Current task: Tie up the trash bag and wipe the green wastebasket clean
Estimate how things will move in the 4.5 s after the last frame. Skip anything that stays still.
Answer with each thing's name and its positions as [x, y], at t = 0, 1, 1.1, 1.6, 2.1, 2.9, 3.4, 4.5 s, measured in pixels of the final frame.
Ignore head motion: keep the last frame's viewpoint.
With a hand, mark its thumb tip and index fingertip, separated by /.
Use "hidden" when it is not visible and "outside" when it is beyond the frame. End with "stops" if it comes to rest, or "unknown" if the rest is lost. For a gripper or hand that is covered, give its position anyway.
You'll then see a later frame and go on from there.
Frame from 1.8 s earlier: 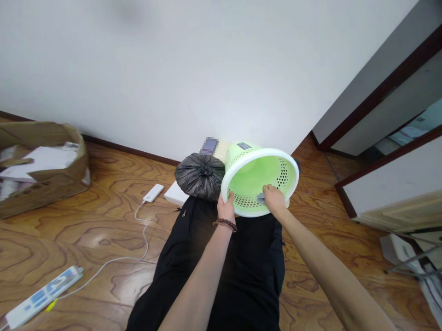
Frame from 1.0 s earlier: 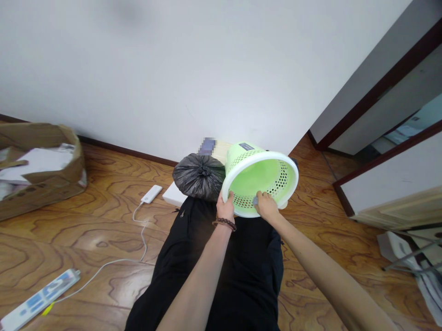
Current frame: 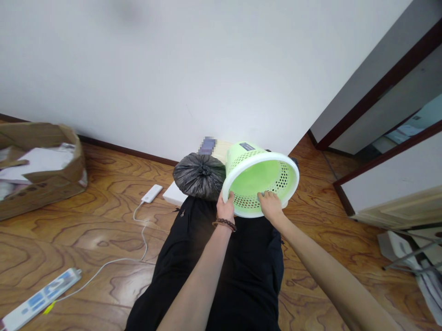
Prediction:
small gray wiping cloth: [260, 197] [244, 202] [245, 202] [250, 199] [263, 187] [242, 203] [247, 200] [244, 202]
right hand: [263, 199]/[261, 197] [246, 204]/[244, 201] [250, 204]/[246, 201] [253, 202]/[252, 194] [268, 188]/[266, 186] [246, 206]/[243, 202] [253, 202]/[250, 201] [248, 204]/[245, 202]

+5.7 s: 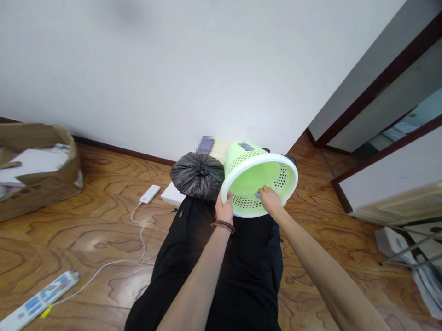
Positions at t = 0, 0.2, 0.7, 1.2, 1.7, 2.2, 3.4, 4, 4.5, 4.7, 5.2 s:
small gray wiping cloth: [258, 195] [263, 192] [241, 200] [252, 195] [238, 200] [262, 187] [262, 194] [245, 197] [247, 202] [257, 197] [257, 196]
right hand: [264, 195]/[260, 194] [270, 193]/[267, 192] [243, 204]/[241, 201] [259, 196]/[255, 194] [242, 200]/[239, 197] [266, 188]/[263, 187] [265, 196]/[263, 197] [249, 201]/[244, 196] [249, 205]/[246, 204] [262, 201]/[261, 201] [263, 198]/[262, 198]

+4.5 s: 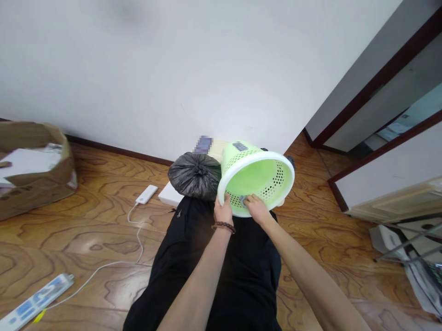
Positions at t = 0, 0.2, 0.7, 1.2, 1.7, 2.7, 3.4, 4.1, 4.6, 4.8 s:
small gray wiping cloth: [245, 201] [255, 197] [255, 196] [237, 198] [240, 200] [234, 200] [256, 192] [244, 202] [254, 197] [238, 202]
right hand: [247, 205]/[244, 204] [260, 200]/[259, 201] [261, 198]/[260, 198] [242, 201]/[238, 198] [244, 203]/[240, 202] [237, 201]/[232, 197] [263, 195]/[260, 194] [248, 205]/[243, 202] [262, 200]/[258, 199] [243, 206]/[241, 205]

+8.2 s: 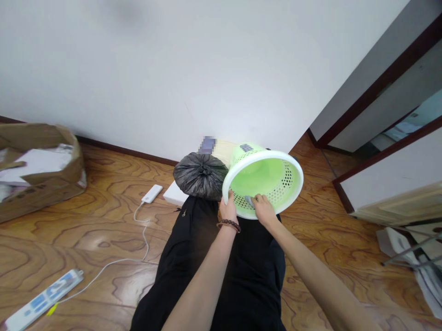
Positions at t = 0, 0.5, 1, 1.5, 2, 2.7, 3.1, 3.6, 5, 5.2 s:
green plastic wastebasket: [262, 181] [266, 174] [268, 165] [263, 151] [263, 139] [268, 138] stops
small gray wiping cloth: [249, 200] [268, 188] [275, 182] [271, 170] [269, 152] [261, 158] [244, 155] [258, 160] [248, 158] [252, 161]
left hand: [232, 191]/[232, 191] [235, 173]/[219, 160] [255, 141]/[270, 126] [256, 126]/[263, 112] [264, 108]/[270, 99] [273, 111]/[280, 104] [265, 112]/[280, 107] stops
right hand: [256, 204]/[251, 199] [277, 189]/[272, 187] [283, 183]/[279, 182] [278, 170]/[274, 170] [275, 153]/[271, 152] [266, 160]/[263, 161] [248, 157]/[245, 159] [264, 161]/[262, 162] [251, 161]/[249, 162] [259, 160]/[256, 163]

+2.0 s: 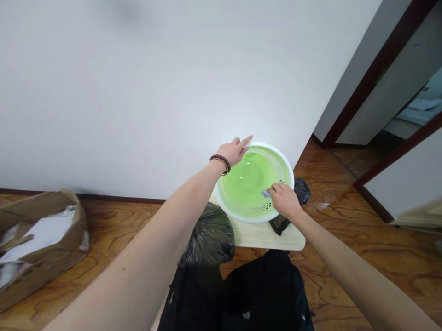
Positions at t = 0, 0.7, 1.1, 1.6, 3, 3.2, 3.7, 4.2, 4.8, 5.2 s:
small gray wiping cloth: [266, 193] [260, 197] [239, 197] [257, 199] [243, 202] [250, 203] [243, 203] [251, 205] [246, 204] [256, 208]
left hand: [246, 149]/[250, 136] [258, 149]/[265, 138] [249, 150]/[266, 141] stops
right hand: [273, 194]/[269, 191] [266, 199]/[263, 199] [244, 200]/[241, 201] [264, 200]/[262, 201] [247, 206]/[245, 206] [258, 202]/[255, 205] [249, 205]/[247, 205] [259, 204]/[254, 206] [249, 208]/[246, 209] [263, 209]/[253, 210]

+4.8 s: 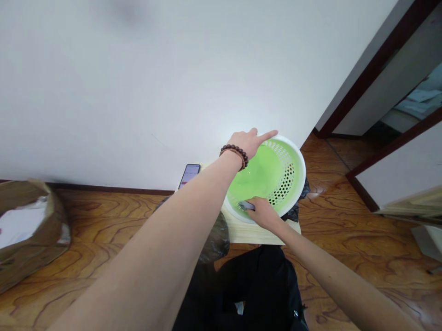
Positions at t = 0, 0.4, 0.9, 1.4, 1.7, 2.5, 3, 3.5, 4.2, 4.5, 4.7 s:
small gray wiping cloth: [247, 205] [258, 210] [246, 209] [262, 213] [248, 211] [258, 213] [244, 207] [267, 197] [242, 198] [266, 191] [253, 195]
right hand: [250, 209]/[247, 210] [266, 211]/[255, 212] [251, 214]/[240, 211] [265, 216]/[257, 212] [252, 213]/[244, 210] [262, 212]/[255, 213] [248, 209]/[239, 207] [273, 198]/[268, 198] [250, 201]/[247, 205] [271, 194]/[267, 195] [260, 197]/[255, 196]

